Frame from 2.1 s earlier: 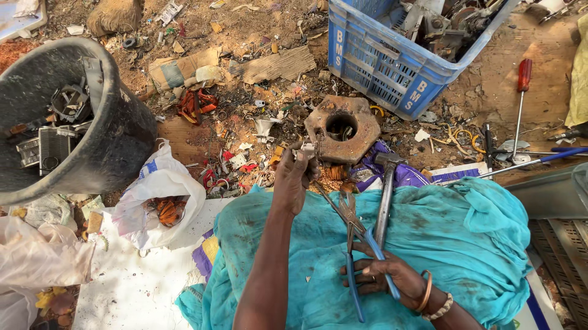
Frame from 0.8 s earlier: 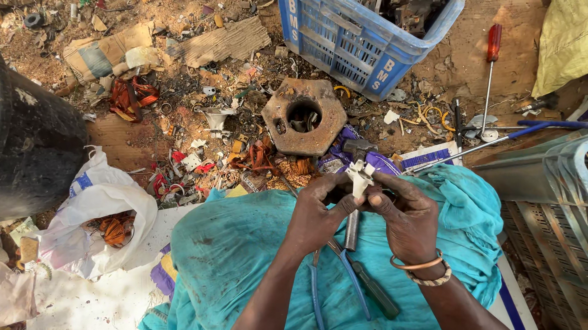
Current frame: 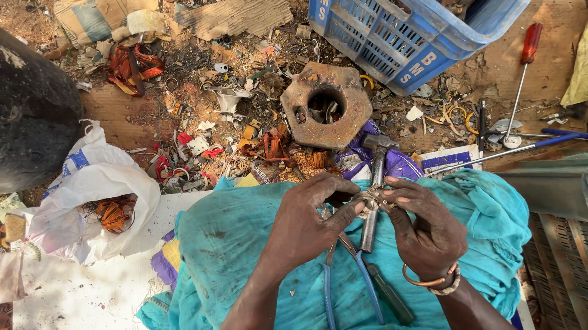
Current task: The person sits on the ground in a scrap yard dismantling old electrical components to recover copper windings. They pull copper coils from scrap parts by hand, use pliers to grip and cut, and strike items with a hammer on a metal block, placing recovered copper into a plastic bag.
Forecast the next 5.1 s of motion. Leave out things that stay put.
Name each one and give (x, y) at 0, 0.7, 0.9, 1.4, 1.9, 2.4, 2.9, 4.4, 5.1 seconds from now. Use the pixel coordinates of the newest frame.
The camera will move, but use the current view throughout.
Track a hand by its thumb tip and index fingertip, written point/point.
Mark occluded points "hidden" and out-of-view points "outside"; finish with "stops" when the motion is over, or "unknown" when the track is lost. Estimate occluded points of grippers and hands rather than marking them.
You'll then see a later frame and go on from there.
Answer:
blue-handled pliers: (345, 257) (345, 257) (345, 257) (345, 257) (337, 249) (335, 217) (326, 198) (323, 188) (338, 199)
small white plastic and metal component: (372, 197) (384, 182) (377, 175) (310, 122) stops
left hand: (362, 208)/(356, 189) (359, 199)/(364, 186) (352, 194)/(352, 191) (306, 144)/(305, 148) (295, 135)/(291, 135) (292, 133)/(291, 130) (293, 135)/(290, 133) (288, 132)/(287, 131) (173, 135)/(169, 130)
right hand: (385, 201)/(400, 195) (392, 188)/(392, 175) (389, 181)/(386, 172) (323, 233)/(342, 206) (319, 278)/(331, 221) (329, 247)/(322, 212) (318, 216)/(316, 190) (315, 206)/(312, 182) (339, 227)/(322, 196)

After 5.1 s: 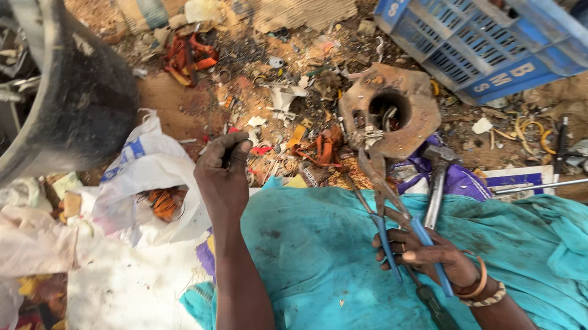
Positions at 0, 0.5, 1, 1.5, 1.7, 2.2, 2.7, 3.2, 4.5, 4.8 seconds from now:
blue-handled pliers: (395, 218) (451, 213) (472, 201) (476, 206) (474, 206) (470, 204) (473, 210) (471, 212) (419, 265) (417, 259)
small white plastic and metal component: (371, 137) (371, 137) (364, 133) (357, 139) (362, 139) (227, 188) hidden hidden hidden hidden
reddish copper wire bundle: (324, 147) (324, 147) (324, 147) (324, 147) (324, 147) (324, 147) (324, 147) hidden (273, 158) (149, 216)
left hand: (245, 146)/(242, 141) (143, 173)/(141, 170) (357, 143)/(361, 122) (350, 151)/(363, 136) (345, 153)/(363, 141) (233, 213)/(222, 188) unknown
right hand: (409, 255)/(383, 216) (466, 258)/(429, 211) (483, 250)/(444, 199) (485, 248)/(446, 199) (480, 245)/(445, 200) (479, 242)/(443, 198) (474, 244)/(443, 201) (478, 245)/(446, 202) (434, 285)/(401, 260) (440, 279)/(407, 257)

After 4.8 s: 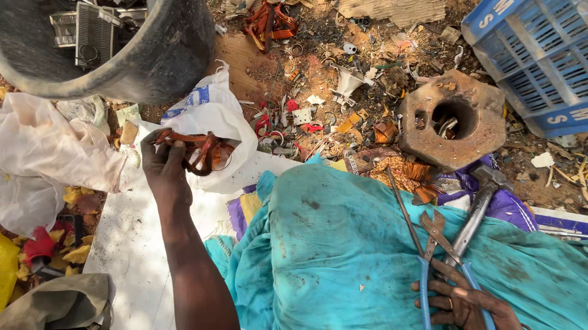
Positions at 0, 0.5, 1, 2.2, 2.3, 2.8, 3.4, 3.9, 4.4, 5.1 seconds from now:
blue-handled pliers: (441, 264) (423, 221) stops
reddish copper wire bundle: (198, 151) (218, 146) stops
copper coil wound on a dark core: (413, 173) (413, 173) (413, 173) (467, 186) (460, 178) (453, 175) (438, 155) (434, 156) (428, 179) (437, 184)
white plastic bag with blue print: (207, 133) (194, 120) (208, 126) stops
left hand: (187, 141)/(176, 128) (187, 112)/(168, 98) (338, 134)/(328, 119) (467, 192)/(469, 171) (461, 184)/(461, 167) (461, 182)/(460, 167) (436, 152)/(430, 144) (425, 134)/(420, 129) (443, 169)/(446, 156) (452, 161)/(449, 161)
right hand: (459, 292)/(426, 265) (432, 290)/(447, 296) (432, 208)/(446, 203) (490, 206)/(490, 204) (493, 200)/(498, 196) (465, 189)/(476, 184) (456, 169)/(463, 159) (441, 177)/(452, 164) (436, 177)/(448, 168) (449, 177)/(462, 169)

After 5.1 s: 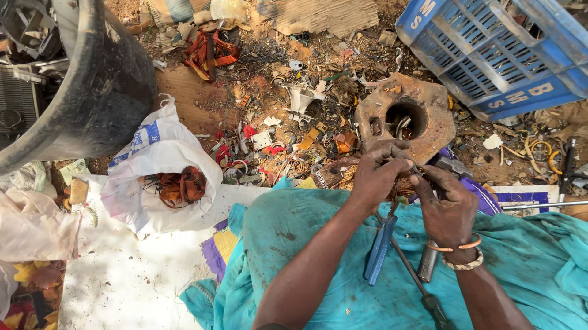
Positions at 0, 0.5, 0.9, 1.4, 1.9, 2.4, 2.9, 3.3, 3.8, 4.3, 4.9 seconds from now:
steel hammer: (438, 220) (438, 220) (438, 220) (438, 220) (438, 220) (438, 220) (438, 220) (438, 220) (438, 220) (443, 217) (434, 207)
copper coil wound on a dark core: (402, 186) (387, 201) (392, 200) (394, 207) (393, 192) (327, 150) (228, 143) (377, 174) (386, 158) stops
left hand: (411, 163)/(408, 162) (397, 173)/(396, 171) (380, 148)/(385, 147) (341, 148)/(342, 136) (385, 165)/(386, 164) (301, 140)/(295, 135) (217, 146)/(210, 145) (374, 160)/(375, 144) (383, 175)/(385, 150) (382, 169)/(383, 143) (381, 170)/(382, 142)
right hand: (412, 178)/(421, 167) (395, 192)/(404, 181) (408, 195)/(414, 191) (419, 202)/(424, 197) (435, 184)/(437, 176) (359, 179)/(363, 165) (408, 201)/(412, 200) (394, 165)/(381, 168) (413, 158)/(417, 157) (427, 203)/(465, 178) (423, 214)/(438, 190)

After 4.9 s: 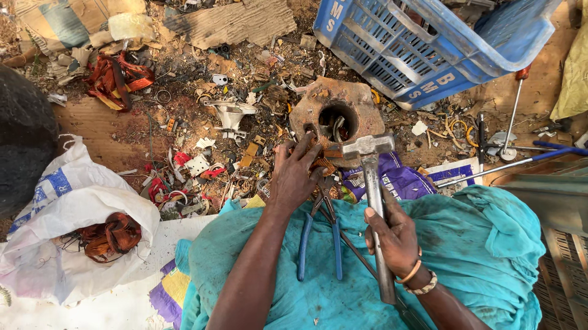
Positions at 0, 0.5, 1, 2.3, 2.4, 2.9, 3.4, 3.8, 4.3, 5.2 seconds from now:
steel hammer: (376, 202) (368, 195) (385, 193) (376, 190) stops
copper coil wound on a dark core: (325, 156) (321, 159) (325, 162) (337, 183) (338, 180) (330, 186) (340, 180) (334, 174) (336, 182) (346, 175)
left hand: (324, 173)/(319, 145) (325, 171)/(319, 143) (326, 167)/(324, 136) (330, 159)/(332, 160) (330, 160)/(328, 161) (309, 147)/(304, 150) (338, 166)/(335, 156) (320, 157)/(320, 154) (328, 164)/(328, 160) (330, 169)/(329, 163)
right hand: (368, 211)/(377, 183) (359, 215)/(372, 182) (381, 206)/(386, 179) (349, 171)/(348, 159) (347, 169)/(348, 158) (346, 180)/(350, 167) (350, 173)/(354, 159) (351, 169)/(351, 150) (337, 172)/(339, 157) (346, 168)/(353, 150)

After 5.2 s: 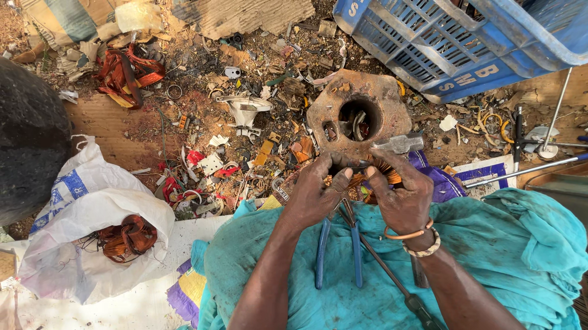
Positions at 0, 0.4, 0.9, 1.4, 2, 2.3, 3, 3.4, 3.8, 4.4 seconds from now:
copper coil wound on a dark core: (367, 178) (364, 181) (352, 199) (350, 198) (352, 190) (347, 191) (327, 187) (341, 176) (349, 181) (352, 182)
left hand: (351, 172)/(350, 165) (345, 164)/(346, 149) (331, 163)/(338, 155) (339, 162)/(344, 157) (357, 169)/(354, 164) (356, 153)/(343, 156) (306, 132)/(318, 147) (328, 156)/(324, 133) (347, 168)/(349, 162) (348, 168)/(348, 161)
right hand: (368, 171)/(376, 151) (371, 179)/(374, 155) (351, 183)/(351, 173) (356, 176)/(351, 170) (365, 163)/(352, 154) (394, 147)/(388, 140) (321, 199)/(336, 155) (353, 177)/(352, 156) (357, 184)/(361, 162) (358, 183)/(364, 160)

